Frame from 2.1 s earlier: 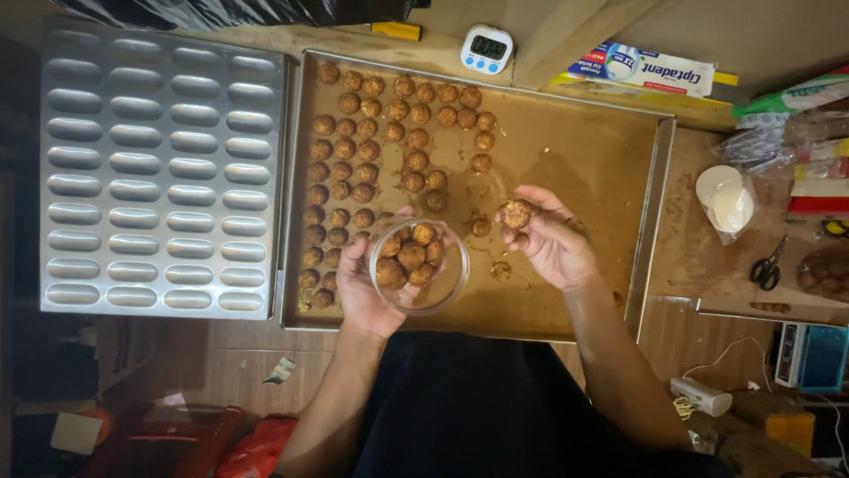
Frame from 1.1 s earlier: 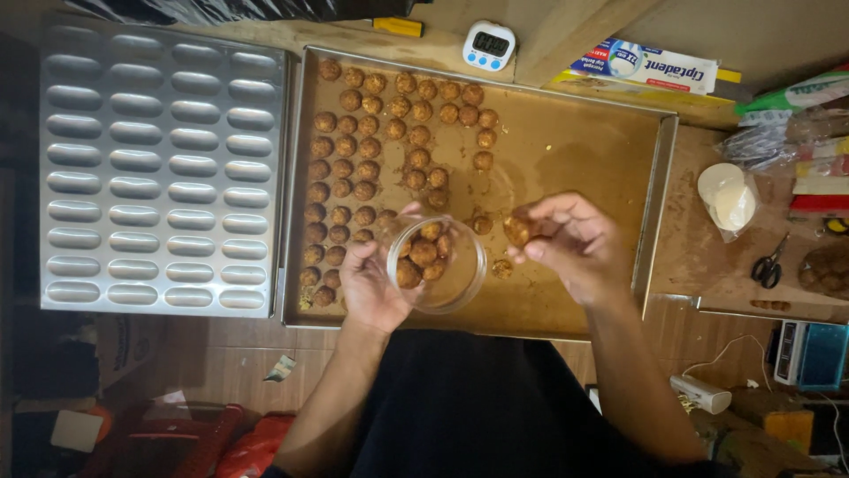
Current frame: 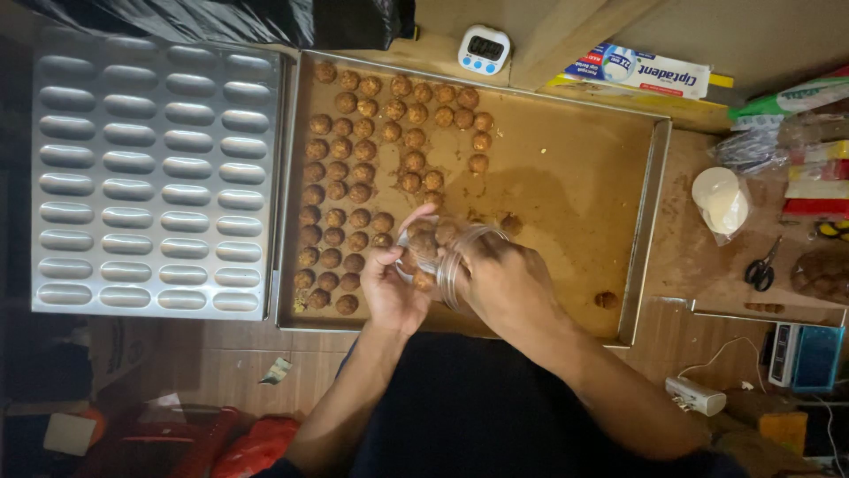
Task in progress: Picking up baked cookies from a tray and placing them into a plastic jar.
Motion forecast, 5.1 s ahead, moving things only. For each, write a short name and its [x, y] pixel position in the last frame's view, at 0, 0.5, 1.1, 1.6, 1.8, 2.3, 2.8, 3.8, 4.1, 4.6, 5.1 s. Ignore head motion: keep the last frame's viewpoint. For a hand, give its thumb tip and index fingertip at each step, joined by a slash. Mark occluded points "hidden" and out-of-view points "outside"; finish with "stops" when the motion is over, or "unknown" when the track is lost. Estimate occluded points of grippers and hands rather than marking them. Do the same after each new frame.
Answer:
clear plastic jar: [447, 259] [453, 264] [455, 261] [455, 260] [456, 259] [452, 256] [460, 265] [469, 267] [475, 269] [487, 275] [490, 280]
round golden-brown cookie: hidden [477, 278] [518, 308] [519, 298] [517, 288] [485, 272] [465, 274] hidden hidden hidden hidden
left hand: [393, 249]/[429, 208] [395, 245]/[436, 204] [391, 245]/[435, 204] [390, 242]/[434, 204] [391, 243]/[433, 203] [389, 255]/[417, 202] [405, 267]/[431, 207] [419, 273]/[440, 213] [427, 275]/[445, 216] [436, 274]/[464, 224] [435, 268]/[470, 229]
right hand: [450, 263]/[453, 235] [488, 297]/[490, 269] [542, 327]/[512, 291] [544, 315]/[518, 277] [537, 303]/[526, 277] [484, 294]/[487, 249] [474, 277]/[481, 255] [474, 273]/[483, 253] [476, 272]/[485, 239] [486, 279]/[494, 247] [489, 275]/[500, 248]

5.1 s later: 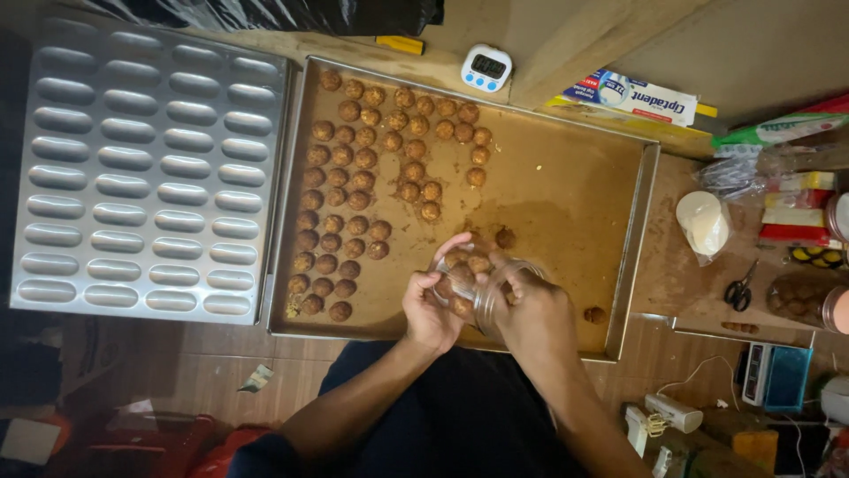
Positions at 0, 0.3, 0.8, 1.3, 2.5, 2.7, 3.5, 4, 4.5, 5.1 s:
right hand: [484, 281]/[496, 256] [497, 293]/[496, 268] [491, 281]/[493, 253] [493, 280]/[501, 255] [504, 328]/[504, 302] [493, 342]/[503, 311] [476, 358]/[494, 297] [471, 370]/[481, 321] [506, 327]/[477, 287] [478, 309]/[458, 299]

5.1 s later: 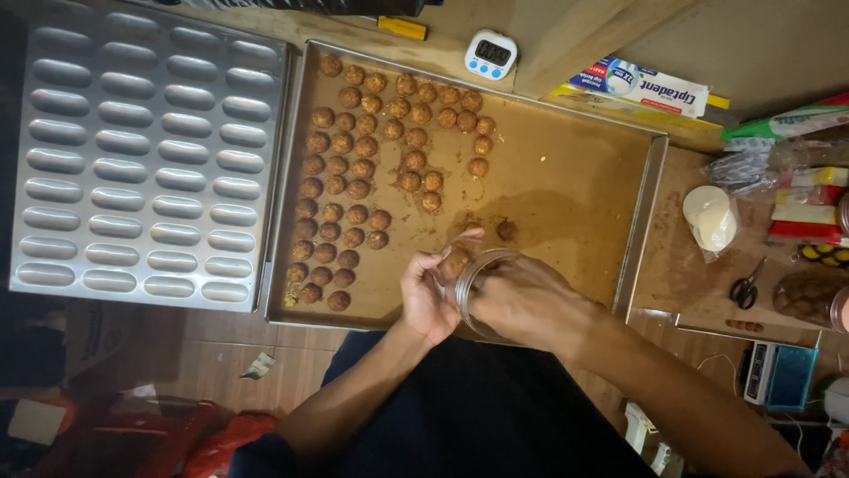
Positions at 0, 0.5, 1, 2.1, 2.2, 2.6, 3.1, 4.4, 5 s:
clear plastic jar: [490, 289] [494, 290] [490, 289] [495, 292] [494, 290] [497, 293] [494, 295] [407, 303] [428, 309]
left hand: [436, 256]/[480, 232] [439, 253]/[485, 233] [435, 254]/[481, 232] [437, 256]/[486, 234] [437, 256]/[486, 232] [439, 257]/[488, 234] [437, 257]/[486, 233] [369, 258]/[425, 250] [380, 260]/[431, 249]
right hand: [478, 303]/[459, 293] [485, 304]/[456, 288] [503, 314]/[471, 286] [497, 343]/[539, 340] [499, 344]/[544, 351] [497, 337]/[519, 305] [511, 342]/[518, 313] [525, 206]/[519, 199] [489, 138]/[494, 125]

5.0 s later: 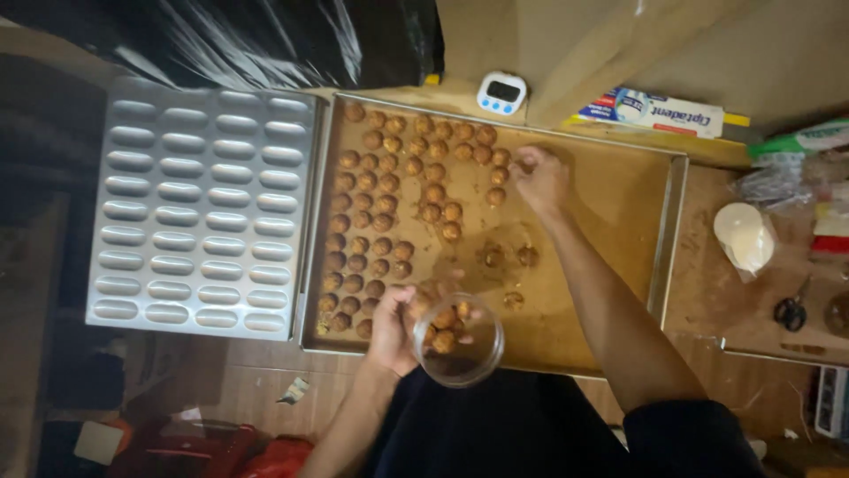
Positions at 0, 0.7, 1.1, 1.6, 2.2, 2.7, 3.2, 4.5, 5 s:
clear plastic jar: [455, 335] [435, 320] [437, 321] [439, 321] [438, 321] [439, 322] [437, 321] [461, 313] [475, 312]
round golden-brown cookie: [501, 157] [492, 150] [493, 152] [489, 154] [490, 155] [489, 156] [488, 157] [532, 212] [492, 302]
left hand: [408, 287]/[457, 276] [387, 278]/[438, 262] [389, 279]/[440, 265] [391, 280]/[441, 266] [388, 281]/[439, 266] [390, 281]/[440, 266] [387, 282]/[437, 265] [411, 275]/[462, 257] [421, 273]/[471, 256]
right hand: [512, 165]/[517, 152] [490, 161]/[496, 144] [493, 160]/[499, 143] [492, 163]/[494, 147] [494, 164]/[497, 145] [492, 166]/[496, 148] [492, 165]/[497, 148] [560, 222]/[551, 200] [532, 314]/[547, 297]

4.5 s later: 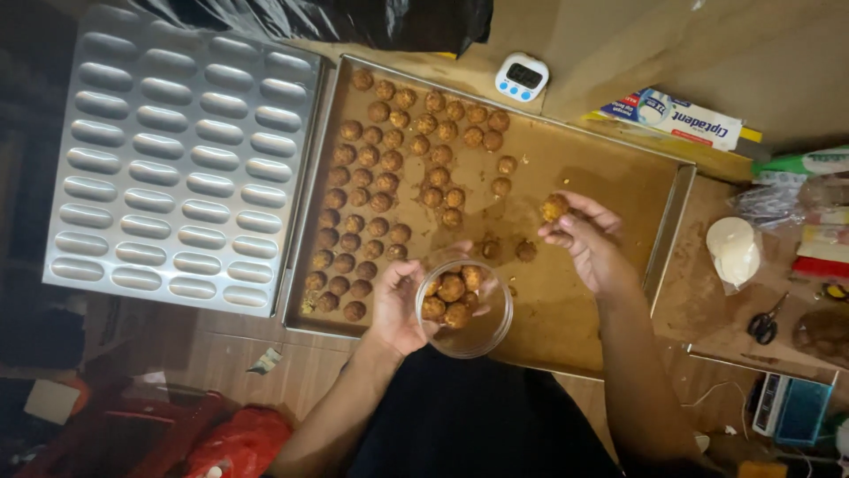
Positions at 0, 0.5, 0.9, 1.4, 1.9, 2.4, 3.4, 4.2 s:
clear plastic jar: [463, 304] [478, 305] [481, 296] [483, 296] [490, 302] stops
round golden-brown cookie: [554, 207] [537, 298] hidden hidden hidden hidden hidden hidden
left hand: [415, 261]/[468, 247] [426, 259]/[477, 246] [432, 258]/[477, 238] [434, 259]/[478, 240] [437, 260]/[485, 242] [440, 260]/[490, 243] stops
right hand: [568, 220]/[560, 196] [544, 313]/[563, 297] [481, 302]/[494, 280] [482, 295]/[490, 273] [478, 325]/[483, 276] [485, 315]/[487, 280] [507, 330]/[504, 294] [491, 334]/[476, 286]

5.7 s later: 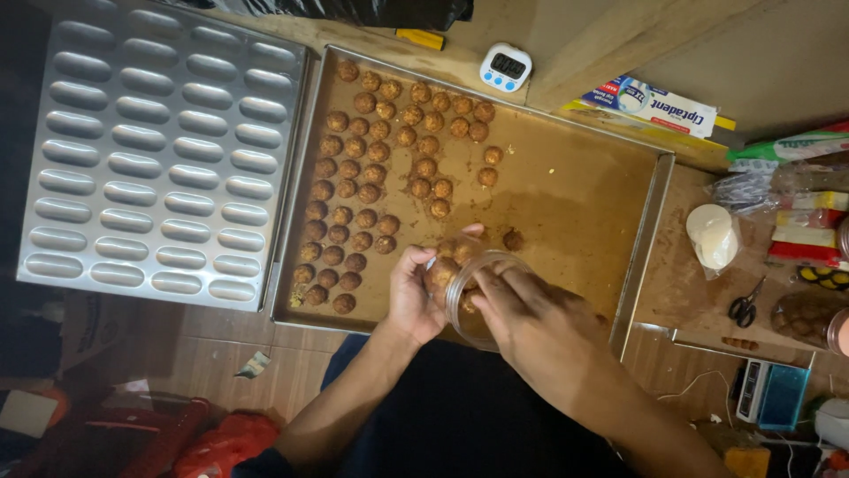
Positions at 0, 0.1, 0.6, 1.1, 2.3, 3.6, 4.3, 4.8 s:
clear plastic jar: [483, 291] [483, 291] [482, 289] [479, 284] [464, 285] [504, 282] [499, 280] [388, 256]
left hand: [430, 248]/[480, 230] [430, 249]/[482, 230] [429, 249]/[478, 230] [424, 243]/[479, 225] [414, 247]/[468, 217] [454, 251]/[490, 223] [449, 249]/[484, 225] [341, 240]/[395, 206]
right hand: [475, 309]/[480, 273] [481, 310]/[486, 272] [477, 315]/[478, 269] [595, 253]/[597, 232] [507, 286]/[509, 249] [488, 284]/[501, 245] [502, 305]/[507, 257] [570, 198]/[568, 173]

